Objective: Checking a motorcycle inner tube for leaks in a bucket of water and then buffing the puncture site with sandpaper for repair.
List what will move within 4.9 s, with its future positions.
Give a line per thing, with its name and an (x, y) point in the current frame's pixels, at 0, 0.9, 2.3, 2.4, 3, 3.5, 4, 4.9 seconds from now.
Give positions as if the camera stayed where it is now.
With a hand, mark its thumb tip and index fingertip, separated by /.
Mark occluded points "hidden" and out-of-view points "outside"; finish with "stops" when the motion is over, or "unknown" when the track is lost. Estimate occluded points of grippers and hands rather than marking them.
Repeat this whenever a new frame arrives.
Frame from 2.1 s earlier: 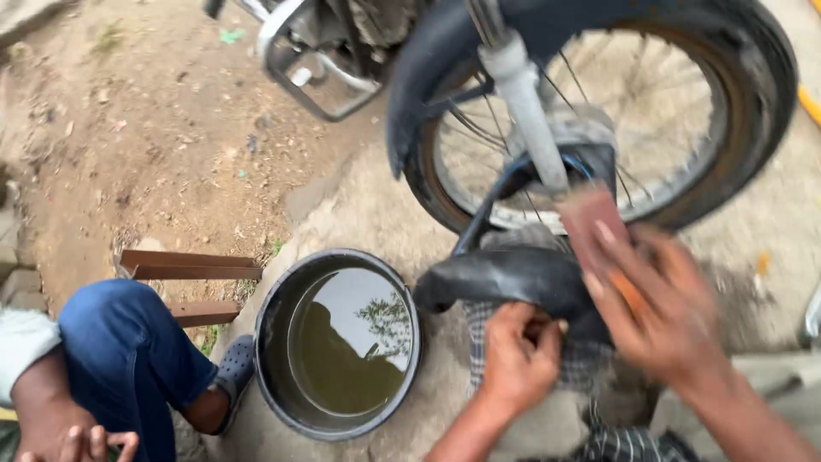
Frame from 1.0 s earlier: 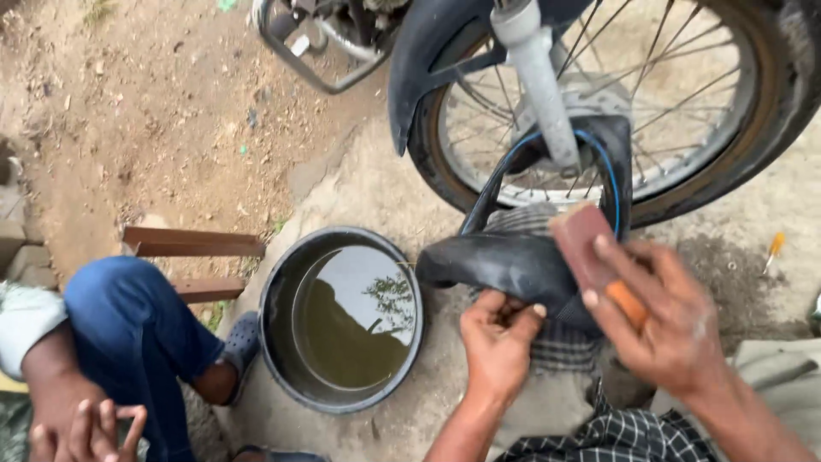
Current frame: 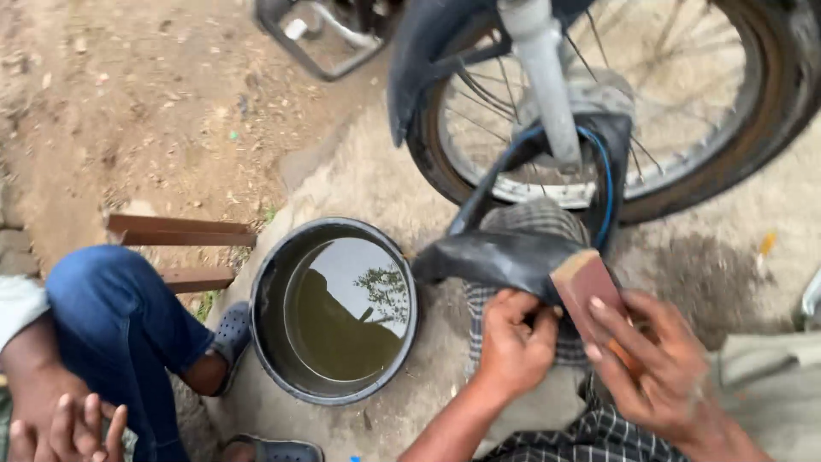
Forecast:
reddish sandpaper block with orange handle: (595, 303) (590, 261) (630, 223) (611, 301) (585, 237) (595, 292) (587, 277) (571, 259)
black inner tube with blue stripe: (516, 257) (518, 258) (524, 262) (520, 255) (514, 251) (521, 245) (513, 246) (502, 244)
left hand: (548, 310)/(549, 307) (561, 310)/(558, 316) (563, 309)/(565, 309) (560, 306)/(561, 308) (559, 307)/(557, 308) (554, 293)/(553, 287) (555, 294)/(555, 294) (547, 296)/(548, 294)
right hand: (596, 320)/(603, 280) (589, 300)/(596, 258) (597, 280)/(608, 238) (599, 323)/(610, 284) (580, 276)/(590, 231) (578, 328)/(589, 287) (579, 313)/(582, 271) (565, 296)/(568, 255)

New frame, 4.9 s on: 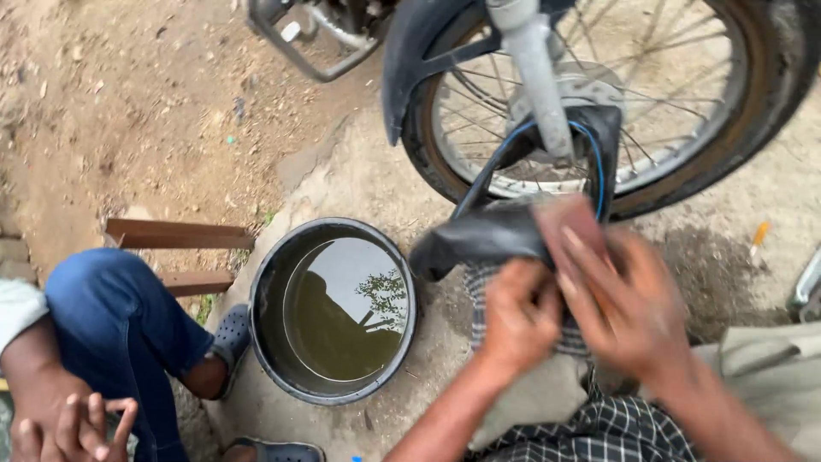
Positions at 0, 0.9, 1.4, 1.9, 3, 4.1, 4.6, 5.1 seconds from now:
reddish sandpaper block with orange handle: (575, 244) (595, 247) (630, 224) (611, 261) (576, 244) (612, 201) (605, 253) (593, 247)
black inner tube with blue stripe: (507, 232) (517, 240) (527, 251) (526, 241) (518, 236) (535, 250) (525, 244) (524, 253)
left hand: (551, 283)/(552, 281) (550, 288)/(539, 290) (551, 294)/(549, 291) (558, 289)/(551, 289) (559, 285)/(562, 276) (563, 298)/(558, 298) (558, 296)/(550, 298) (545, 298)/(535, 284)
right hand: (569, 281)/(571, 239) (588, 286)/(599, 236) (607, 266)/(626, 218) (607, 292)/(622, 253) (574, 288)/(579, 250) (584, 250)/(589, 206) (597, 271)/(606, 227) (595, 277)/(601, 232)

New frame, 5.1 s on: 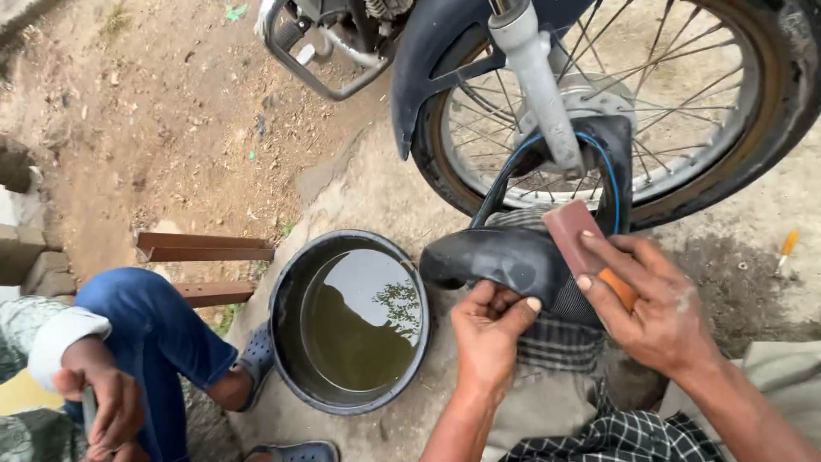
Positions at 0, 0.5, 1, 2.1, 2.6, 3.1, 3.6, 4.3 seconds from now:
reddish sandpaper block with orange handle: (584, 249) (569, 300) (553, 250) (588, 296) (580, 273) (560, 238) (612, 229) (574, 260)
black inner tube with blue stripe: (517, 257) (514, 248) (496, 243) (514, 256) (510, 261) (517, 264) (526, 271) (511, 262)
left hand: (539, 300)/(529, 287) (532, 296)/(535, 290) (530, 295)/(530, 297) (545, 309)/(539, 312) (550, 313)/(543, 321) (556, 318)/(549, 324) (558, 317)/(557, 312) (556, 313)/(551, 312)
right hand: (587, 279)/(592, 234) (570, 329)/(573, 277) (560, 297)/(559, 255) (602, 311)/(609, 268) (585, 311)/(587, 269) (573, 285)/(573, 239) (589, 282)/(597, 235) (575, 303)/(581, 258)

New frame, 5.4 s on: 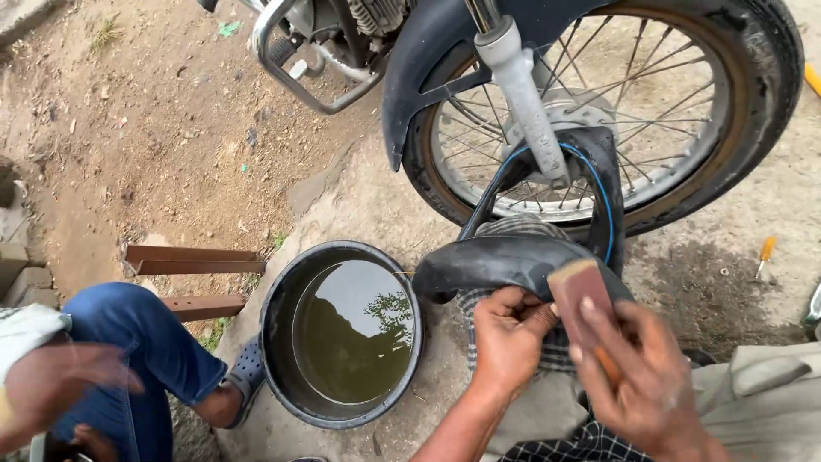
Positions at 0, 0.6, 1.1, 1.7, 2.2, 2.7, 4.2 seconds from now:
reddish sandpaper block with orange handle: (586, 311) (593, 215) (615, 257) (554, 252) (518, 232) (541, 204) (574, 189)
black inner tube with blue stripe: (513, 261) (516, 267) (516, 272) (497, 265) (491, 269) (496, 275) (501, 262)
left hand: (556, 303)/(549, 307) (563, 314)/(557, 319) (563, 316)/(559, 318) (554, 315)/(543, 321) (544, 318)/(538, 318) (543, 319)/(535, 319) (510, 282)/(531, 292)
right hand: (581, 337)/(593, 288) (582, 262)/(593, 218) (593, 276)/(605, 235) (564, 292)/(557, 247) (538, 272)/(527, 229) (540, 257)/(537, 212) (559, 253)/(572, 202)

